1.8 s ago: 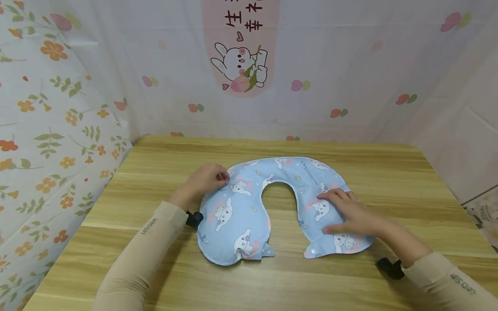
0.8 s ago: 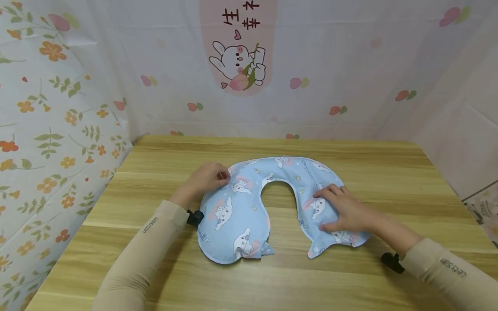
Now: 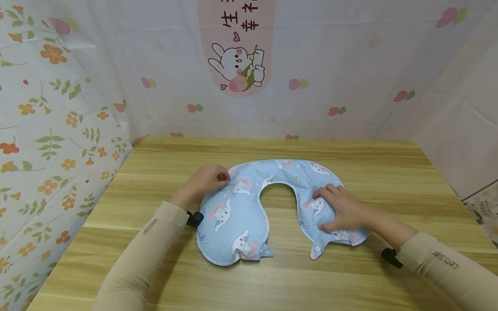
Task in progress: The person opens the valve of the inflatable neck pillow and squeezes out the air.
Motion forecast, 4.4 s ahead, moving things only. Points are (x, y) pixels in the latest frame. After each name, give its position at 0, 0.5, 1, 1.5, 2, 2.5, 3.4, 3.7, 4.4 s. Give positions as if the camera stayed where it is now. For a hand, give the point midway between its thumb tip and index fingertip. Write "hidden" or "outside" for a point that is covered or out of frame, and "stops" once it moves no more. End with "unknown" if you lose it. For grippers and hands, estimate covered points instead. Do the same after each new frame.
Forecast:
right hand: (319, 215) (318, 214) (318, 214) (311, 198) (311, 189) (308, 196) (311, 204) stops

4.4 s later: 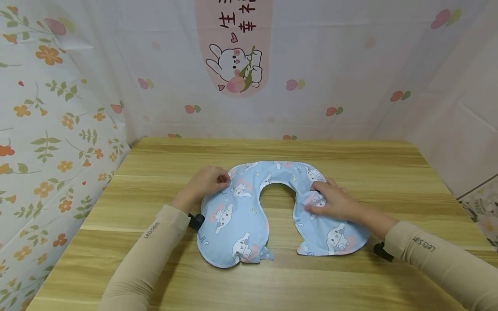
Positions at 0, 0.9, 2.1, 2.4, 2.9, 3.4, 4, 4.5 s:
right hand: (311, 203) (315, 199) (304, 175) (304, 179) (305, 184) stops

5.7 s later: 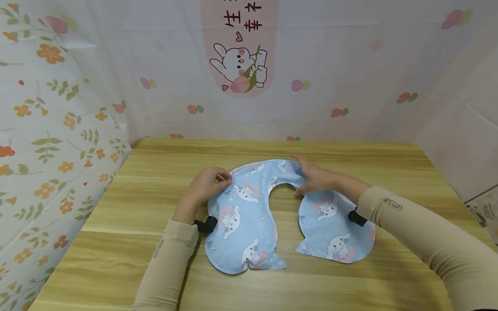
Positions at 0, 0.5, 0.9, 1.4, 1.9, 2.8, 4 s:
right hand: (295, 172) (296, 178) (296, 182) (300, 180) (301, 172) (256, 177) (246, 192)

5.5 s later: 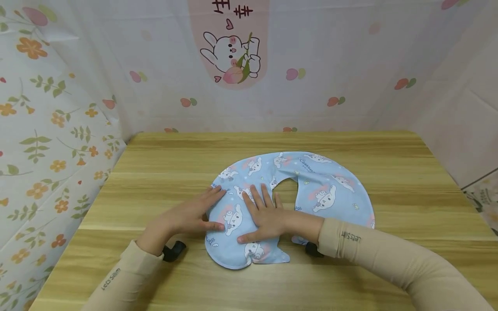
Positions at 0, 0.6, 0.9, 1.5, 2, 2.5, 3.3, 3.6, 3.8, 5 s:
right hand: (242, 216) (243, 217) (243, 218) (243, 215) (248, 209) (254, 222) (256, 220) unknown

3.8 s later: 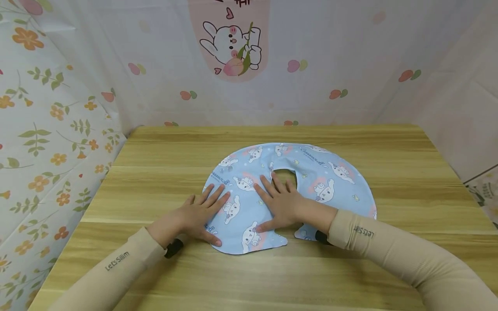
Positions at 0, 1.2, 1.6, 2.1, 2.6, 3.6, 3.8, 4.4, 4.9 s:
left hand: (228, 218) (226, 210) (225, 211) (225, 211) (223, 210) (217, 206) (215, 205) (211, 202) (207, 200)

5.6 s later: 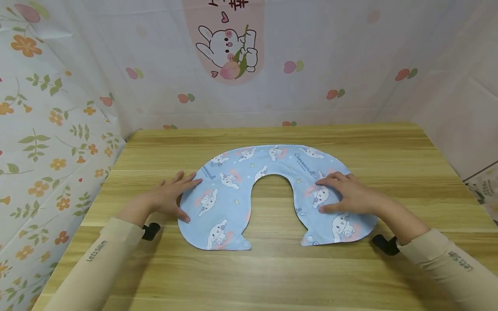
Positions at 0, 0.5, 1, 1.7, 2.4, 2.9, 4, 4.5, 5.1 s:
left hand: (198, 201) (198, 201) (205, 197) (208, 199) (209, 199) unknown
right hand: (320, 197) (317, 198) (328, 190) (317, 190) (313, 187) (329, 193) (318, 197) stops

